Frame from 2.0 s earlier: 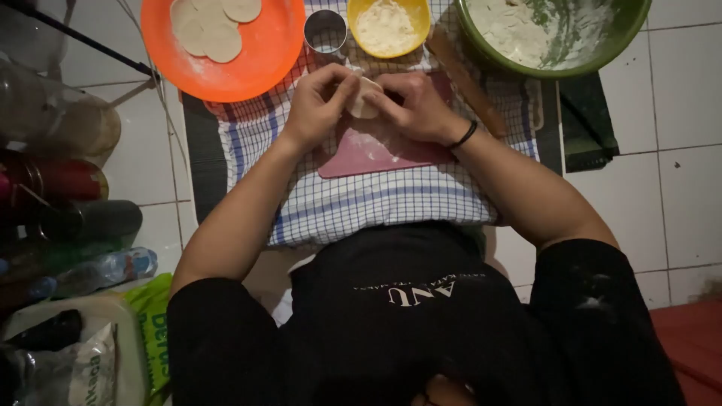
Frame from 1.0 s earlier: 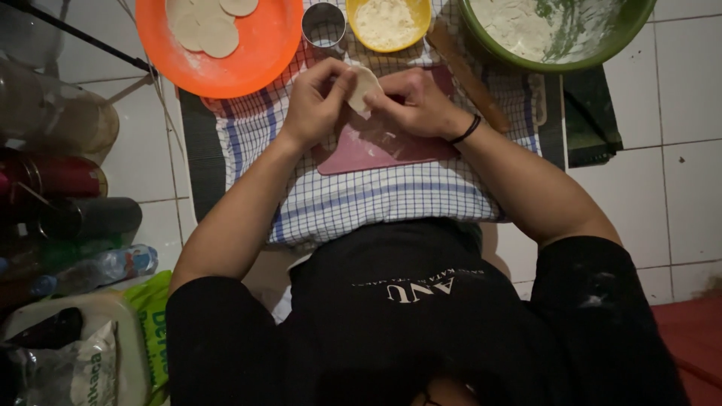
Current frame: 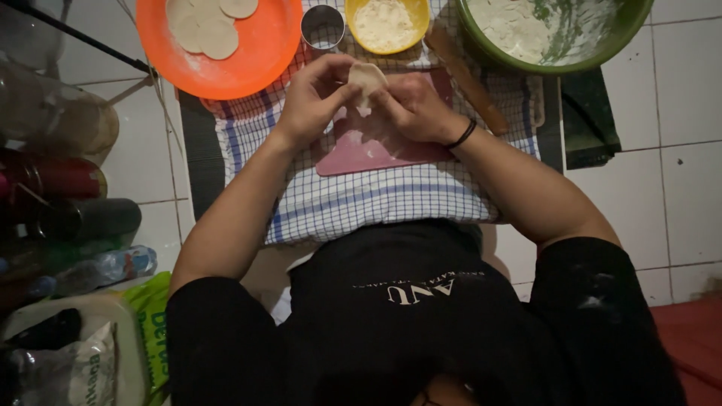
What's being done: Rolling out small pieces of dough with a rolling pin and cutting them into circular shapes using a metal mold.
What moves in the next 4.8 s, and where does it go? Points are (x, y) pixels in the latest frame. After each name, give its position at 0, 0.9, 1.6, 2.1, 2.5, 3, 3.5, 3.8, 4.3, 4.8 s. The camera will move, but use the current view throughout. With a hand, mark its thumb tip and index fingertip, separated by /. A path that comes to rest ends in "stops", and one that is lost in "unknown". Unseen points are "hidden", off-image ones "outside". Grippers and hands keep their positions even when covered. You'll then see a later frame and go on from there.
flat round piece of dough: (365, 83) (365, 90) (366, 95) (363, 104) (363, 99) stops
left hand: (359, 85)/(359, 63) (356, 79)/(361, 71) (359, 82)/(360, 74) (362, 85)/(365, 82) (359, 84)/(362, 79) (359, 84)/(358, 69) (362, 88)/(362, 72) (358, 83)/(358, 70) (359, 81)/(357, 69) (360, 82)/(359, 80)
right hand: (373, 93)/(375, 107) (370, 91)/(379, 115) (364, 99)/(386, 117) (363, 101)/(384, 119) (365, 96)/(386, 116) (362, 102)/(379, 119) (364, 104)/(383, 120) (369, 94)/(387, 115) (368, 95)/(385, 117) (369, 93)/(378, 115)

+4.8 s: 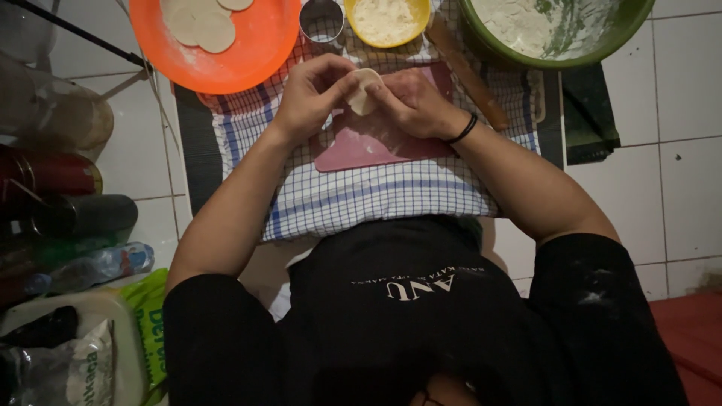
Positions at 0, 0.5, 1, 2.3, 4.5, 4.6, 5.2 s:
flat round piece of dough: (363, 90) (364, 92) (365, 80) (388, 119) (386, 111) stops
left hand: (360, 77)/(359, 74) (360, 78)/(366, 76) (362, 75)/(366, 76) (389, 137)/(385, 105) (378, 129)/(373, 104) (373, 129)/(372, 99) (368, 132)/(364, 97)
right hand: (369, 88)/(378, 111) (370, 86)/(374, 106) (370, 69)/(373, 65) (383, 34)/(381, 17) (385, 24)/(386, 36) (385, 48)/(392, 53) (381, 158)/(374, 112)

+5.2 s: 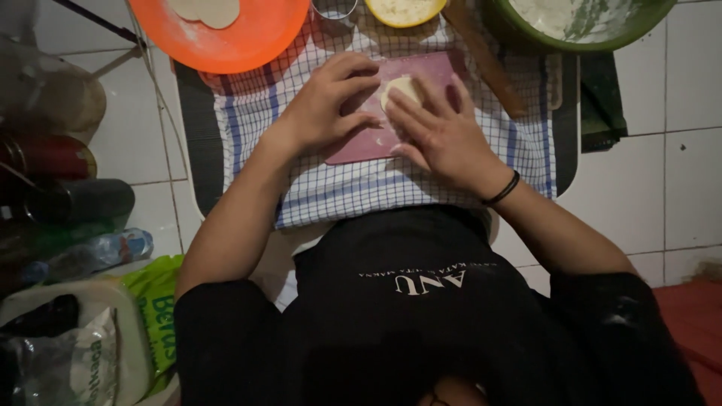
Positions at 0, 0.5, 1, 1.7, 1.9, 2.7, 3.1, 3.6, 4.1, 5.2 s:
flat round piece of dough: (402, 97) (408, 94) (420, 87) (419, 91) (409, 97) (405, 108) (408, 109) (403, 111) (401, 108) (402, 114)
left hand: (381, 120)/(378, 83) (381, 120)/(381, 81) (384, 120)/(386, 85) (388, 123)/(390, 85) (389, 123)/(390, 84) (390, 119)/(395, 98) (389, 109)/(387, 92) (390, 106)/(386, 90) (392, 116)/(383, 93) (401, 133)/(401, 92)
right hand: (394, 148)/(388, 99) (385, 147)/(395, 96) (406, 132)/(416, 100) (410, 122)/(418, 96) (407, 121)/(417, 97) (414, 117)/(411, 106) (431, 115)/(426, 98) (411, 122)/(414, 113) (400, 130)/(409, 122) (493, 98)/(512, 61)

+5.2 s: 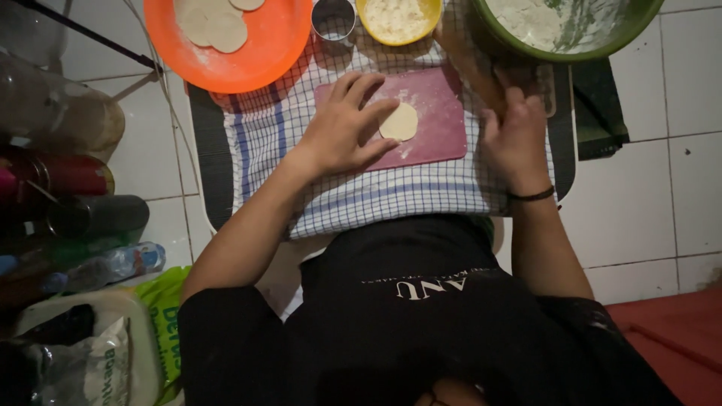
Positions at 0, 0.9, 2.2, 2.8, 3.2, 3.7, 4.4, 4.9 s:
wooden rolling pin: (476, 71) (492, 76) (497, 70) stops
left hand: (397, 144)/(396, 105) (396, 147)/(394, 111) (347, 102)/(337, 86) (347, 111)/(332, 88) (346, 113)/(334, 84) (344, 111)/(344, 89) (385, 146)/(378, 101) (401, 144)/(396, 102)
right hand: (486, 109)/(502, 73) (508, 115)/(517, 83) (442, 91)/(441, 62) (436, 96)/(434, 72) (445, 93)/(441, 65) (441, 99)/(443, 51) (468, 109)/(460, 78) (509, 103)/(512, 68)

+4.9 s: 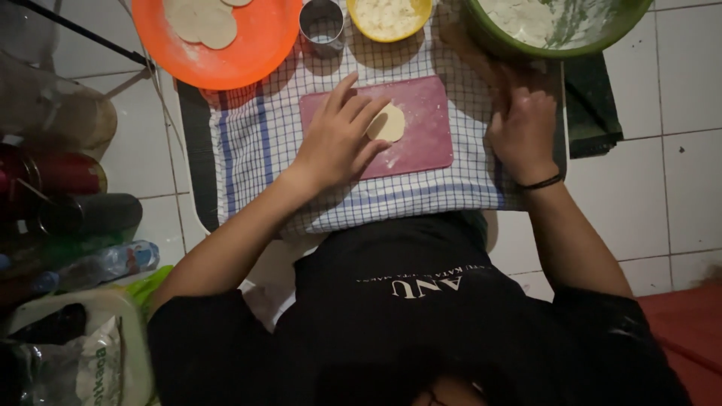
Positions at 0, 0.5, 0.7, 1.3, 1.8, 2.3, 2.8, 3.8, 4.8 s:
wooden rolling pin: (487, 69) (487, 70) (459, 72) (392, 112) (390, 125) (393, 109) (394, 121) (392, 105) (396, 121)
left hand: (391, 144)/(386, 101) (395, 148)/(386, 100) (397, 136)/(387, 89) (371, 102)/(366, 70) (379, 98)/(371, 85) (385, 108)/(371, 72) (394, 141)/(372, 92) (400, 118)/(371, 65) (397, 131)/(374, 84)
right hand: (501, 102)/(504, 67) (502, 99)/(506, 67) (491, 108)/(478, 66) (413, 122)/(403, 99) (405, 127)/(398, 106) (405, 120)/(417, 73) (398, 147)/(417, 92) (396, 106)/(419, 55) (399, 129)/(420, 77)

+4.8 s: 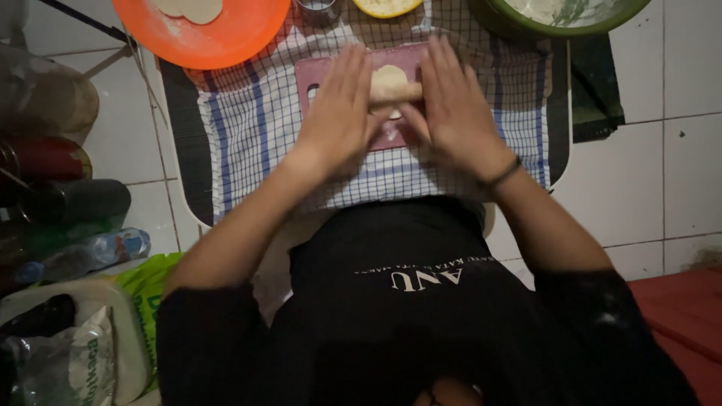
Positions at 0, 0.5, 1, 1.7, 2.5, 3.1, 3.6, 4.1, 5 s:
wooden rolling pin: (396, 94) (400, 114) (397, 104) (397, 104) (399, 116) (396, 114) (384, 56) (389, 84) (462, 41)
left hand: (396, 108)/(372, 58) (399, 162)/(378, 100) (403, 135)/(373, 74) (400, 142)/(373, 79) (402, 160)/(375, 100) (402, 160)/(375, 96) (386, 69)/(360, 35) (394, 96)/(366, 41) (375, 128)/(365, 67)
right hand: (398, 107)/(420, 52) (400, 152)/(422, 91) (398, 129)/(422, 67) (396, 129)/(420, 70) (397, 149)/(420, 84) (396, 151)/(418, 85) (380, 62)/(406, 7) (385, 81)/(412, 19) (450, 95)/(455, 65)

